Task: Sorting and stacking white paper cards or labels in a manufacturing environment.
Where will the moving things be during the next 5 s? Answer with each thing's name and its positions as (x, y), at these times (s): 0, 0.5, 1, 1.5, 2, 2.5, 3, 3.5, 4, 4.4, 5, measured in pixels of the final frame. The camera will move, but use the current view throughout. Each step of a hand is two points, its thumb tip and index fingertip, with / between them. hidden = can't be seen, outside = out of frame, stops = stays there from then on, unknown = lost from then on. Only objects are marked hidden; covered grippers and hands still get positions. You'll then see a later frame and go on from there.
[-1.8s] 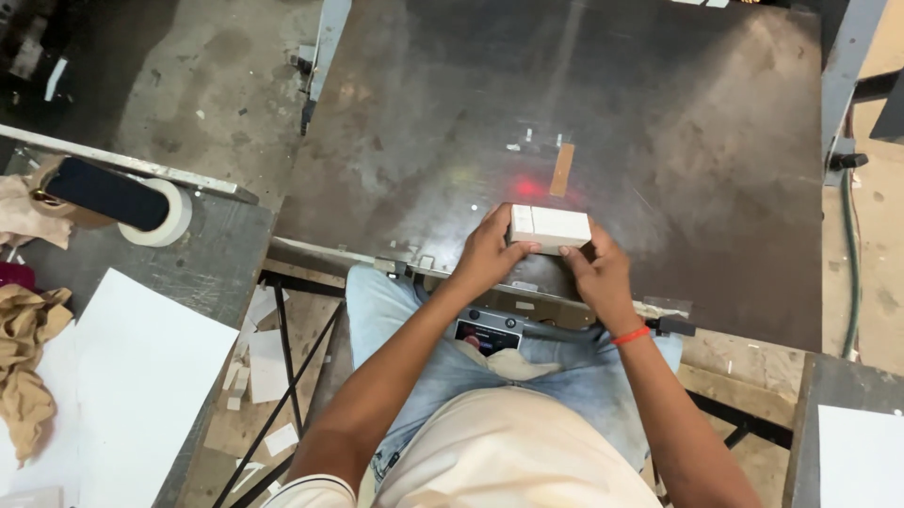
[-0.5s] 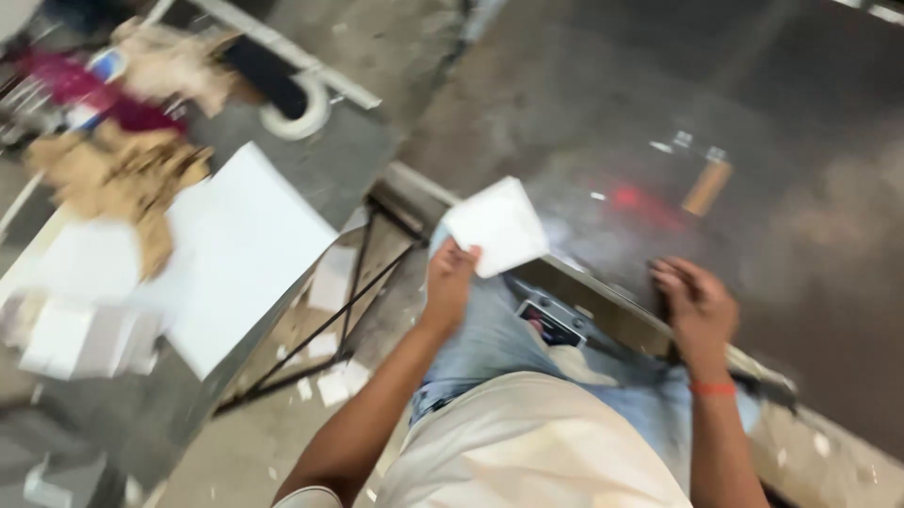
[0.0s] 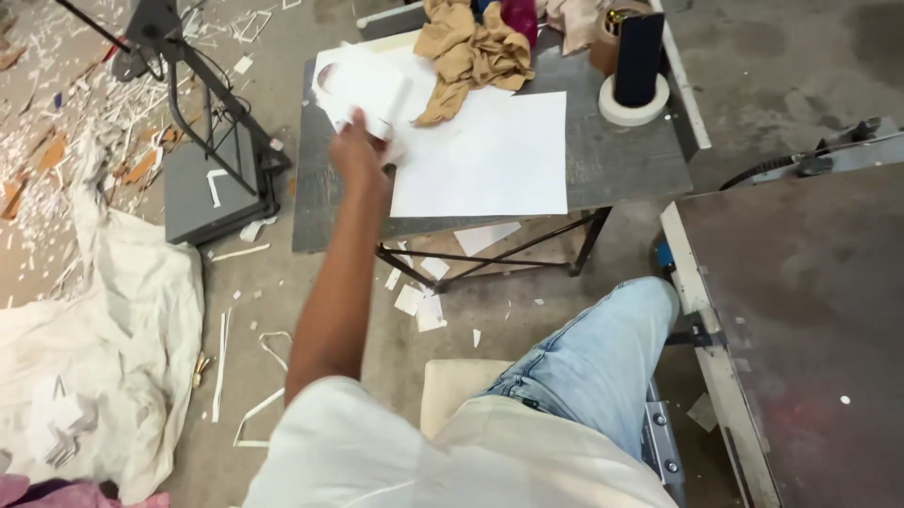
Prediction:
stack of white cards (first): (364, 93) (320, 85) (304, 70) hidden hidden hidden hidden hidden hidden hidden hidden
small orange-handled tool: hidden hidden hidden (780, 381) outside outside outside outside outside stops
left hand: (358, 110)/(367, 122) (292, 77)/(303, 95) (392, 86)/(390, 97) (786, 360)/(771, 362) outside outside outside outside outside outside outside

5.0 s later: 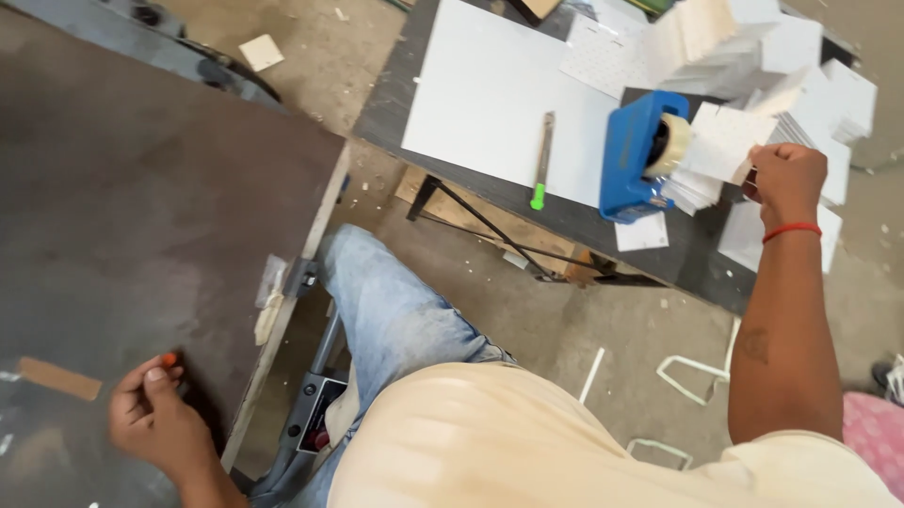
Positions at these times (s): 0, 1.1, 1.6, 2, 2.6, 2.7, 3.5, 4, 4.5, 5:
stack of white cards (second): (692, 186) (696, 176) (692, 174) (693, 173) (761, 187) (796, 178) outside outside (118, 496) (119, 500)
small orange-handled tool: (169, 360) (170, 363) (169, 362) (168, 363) (179, 360) (173, 362) outside outside outside hidden
left hand: (155, 374)/(164, 364) (156, 376)/(164, 367) (155, 375)/(165, 367) (155, 376)/(163, 367) (162, 374)/(169, 365) (161, 372)/(167, 362) outside outside (182, 491)/outside (178, 490)/(96, 503)
right hand: (753, 151)/(750, 162) (708, 156)/(703, 176) (701, 154)/(700, 181) (702, 151)/(698, 173) (772, 180)/(777, 182) (804, 181)/(806, 177) outside outside (170, 489)/(103, 446) (159, 495)/(92, 458)

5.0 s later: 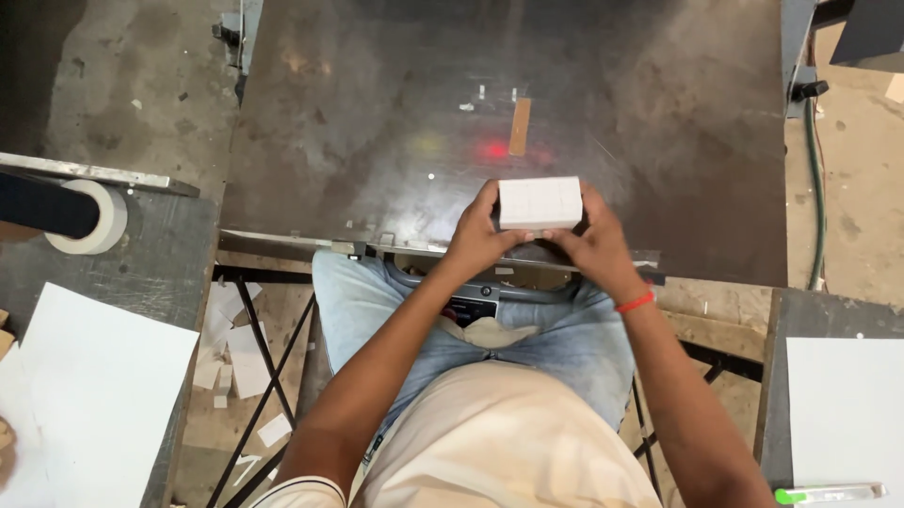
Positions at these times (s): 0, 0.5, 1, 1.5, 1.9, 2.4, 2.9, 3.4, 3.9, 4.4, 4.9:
stack of white cards (second): (540, 203) (559, 214) (553, 199) (544, 204) (540, 212) (553, 221) (561, 238) (585, 249) (533, 240) (554, 207) (560, 197)
left hand: (532, 235)/(513, 182) (532, 241)/(520, 177) (529, 224)/(507, 169) (526, 234)/(499, 166) (514, 232)/(501, 180) (528, 226)/(518, 199) (541, 240)/(535, 207) (535, 243)/(537, 231) (526, 241)/(528, 218) (527, 210)/(538, 192) (535, 221)/(532, 182)
right hand: (549, 230)/(573, 179) (557, 239)/(572, 183) (560, 221)/(578, 184) (541, 235)/(578, 180) (551, 235)/(563, 200) (582, 242)/(581, 223) (579, 247)/(576, 216) (590, 242)/(592, 226) (575, 237)/(561, 201) (591, 199)/(571, 177) (574, 216)/(577, 186)

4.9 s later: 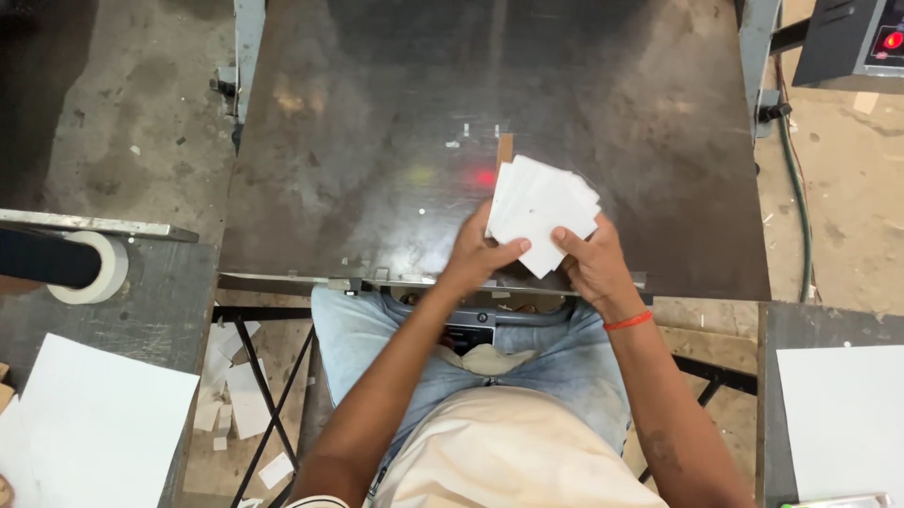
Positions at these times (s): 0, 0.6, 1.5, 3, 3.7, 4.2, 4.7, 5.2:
stack of white cards (second): (541, 213) (526, 215) (520, 222) (510, 258) (497, 263) (521, 244) (513, 234) (519, 245)
left hand: (518, 237)/(514, 201) (510, 241)/(482, 179) (497, 247)/(478, 198) (499, 274)/(486, 238) (477, 273)/(472, 237) (516, 247)/(504, 223) (509, 234)/(502, 212) (506, 239)/(505, 219)
right hand: (556, 230)/(557, 202) (522, 241)/(551, 188) (531, 247)/(545, 205) (567, 253)/(567, 257) (596, 265)/(583, 241) (537, 253)/(535, 226) (524, 247)/(537, 213) (538, 251)/(542, 223)

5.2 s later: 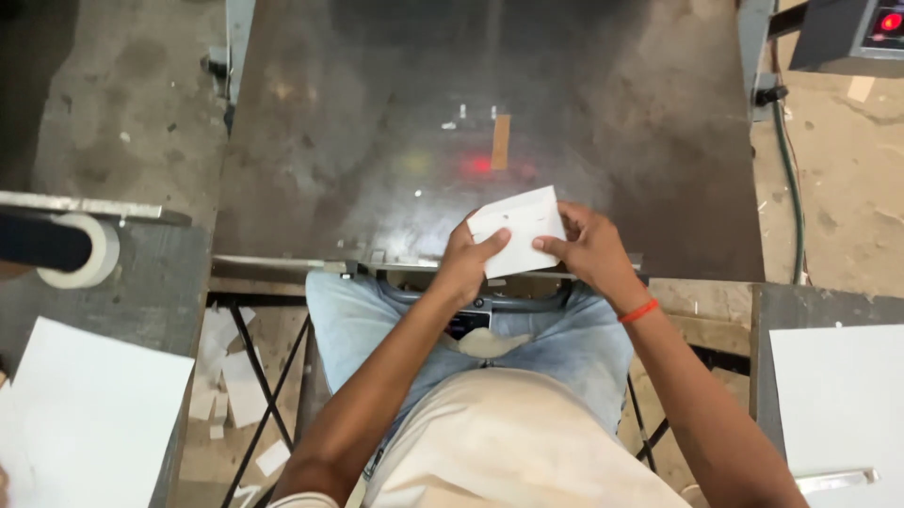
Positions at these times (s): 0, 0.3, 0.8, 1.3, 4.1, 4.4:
stack of white cards (second): (517, 233) (542, 233) (768, 326) (760, 327) (823, 330) (823, 330)
small orange-handled tool: hidden hidden hidden (775, 337) (416, 160) (452, 173)
left hand: (505, 227)/(503, 207) (553, 234)/(548, 214) (792, 314)/(784, 315) (809, 324)/(767, 308) (401, 148)/(406, 145) (439, 176)/(443, 168)
right hand: (537, 239)/(540, 211) (580, 243)/(593, 220) (842, 335)/(834, 323) (818, 329)/(825, 332) outside outside

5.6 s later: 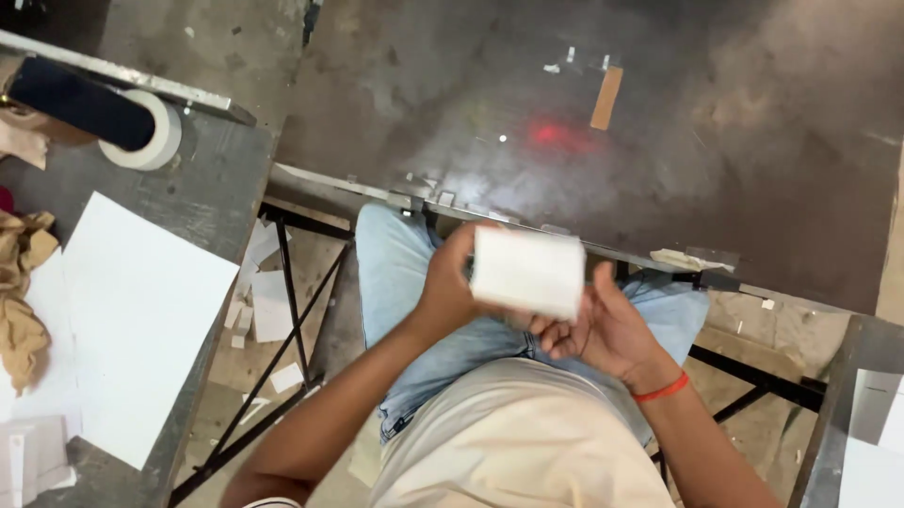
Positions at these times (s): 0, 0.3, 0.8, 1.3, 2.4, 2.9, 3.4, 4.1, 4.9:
thick stack of white cards: (527, 272) (545, 227) (600, 176) (595, 177) (598, 178) stops
left hand: (524, 291)/(506, 235) (531, 231)/(531, 212) (566, 238)/(542, 126) (582, 222)/(567, 138) (576, 207)/(577, 151) (578, 196)/(565, 146) (584, 200)/(569, 150) (588, 210)/(569, 150) (582, 209)/(573, 148)
right hand: (602, 270)/(543, 293) (576, 274)/(599, 224) (598, 214)/(634, 161) (592, 217)/(631, 158) (606, 220)/(645, 163) (610, 220)/(648, 166) (611, 220)/(646, 167) (608, 223)/(644, 168) (612, 223)/(651, 165)

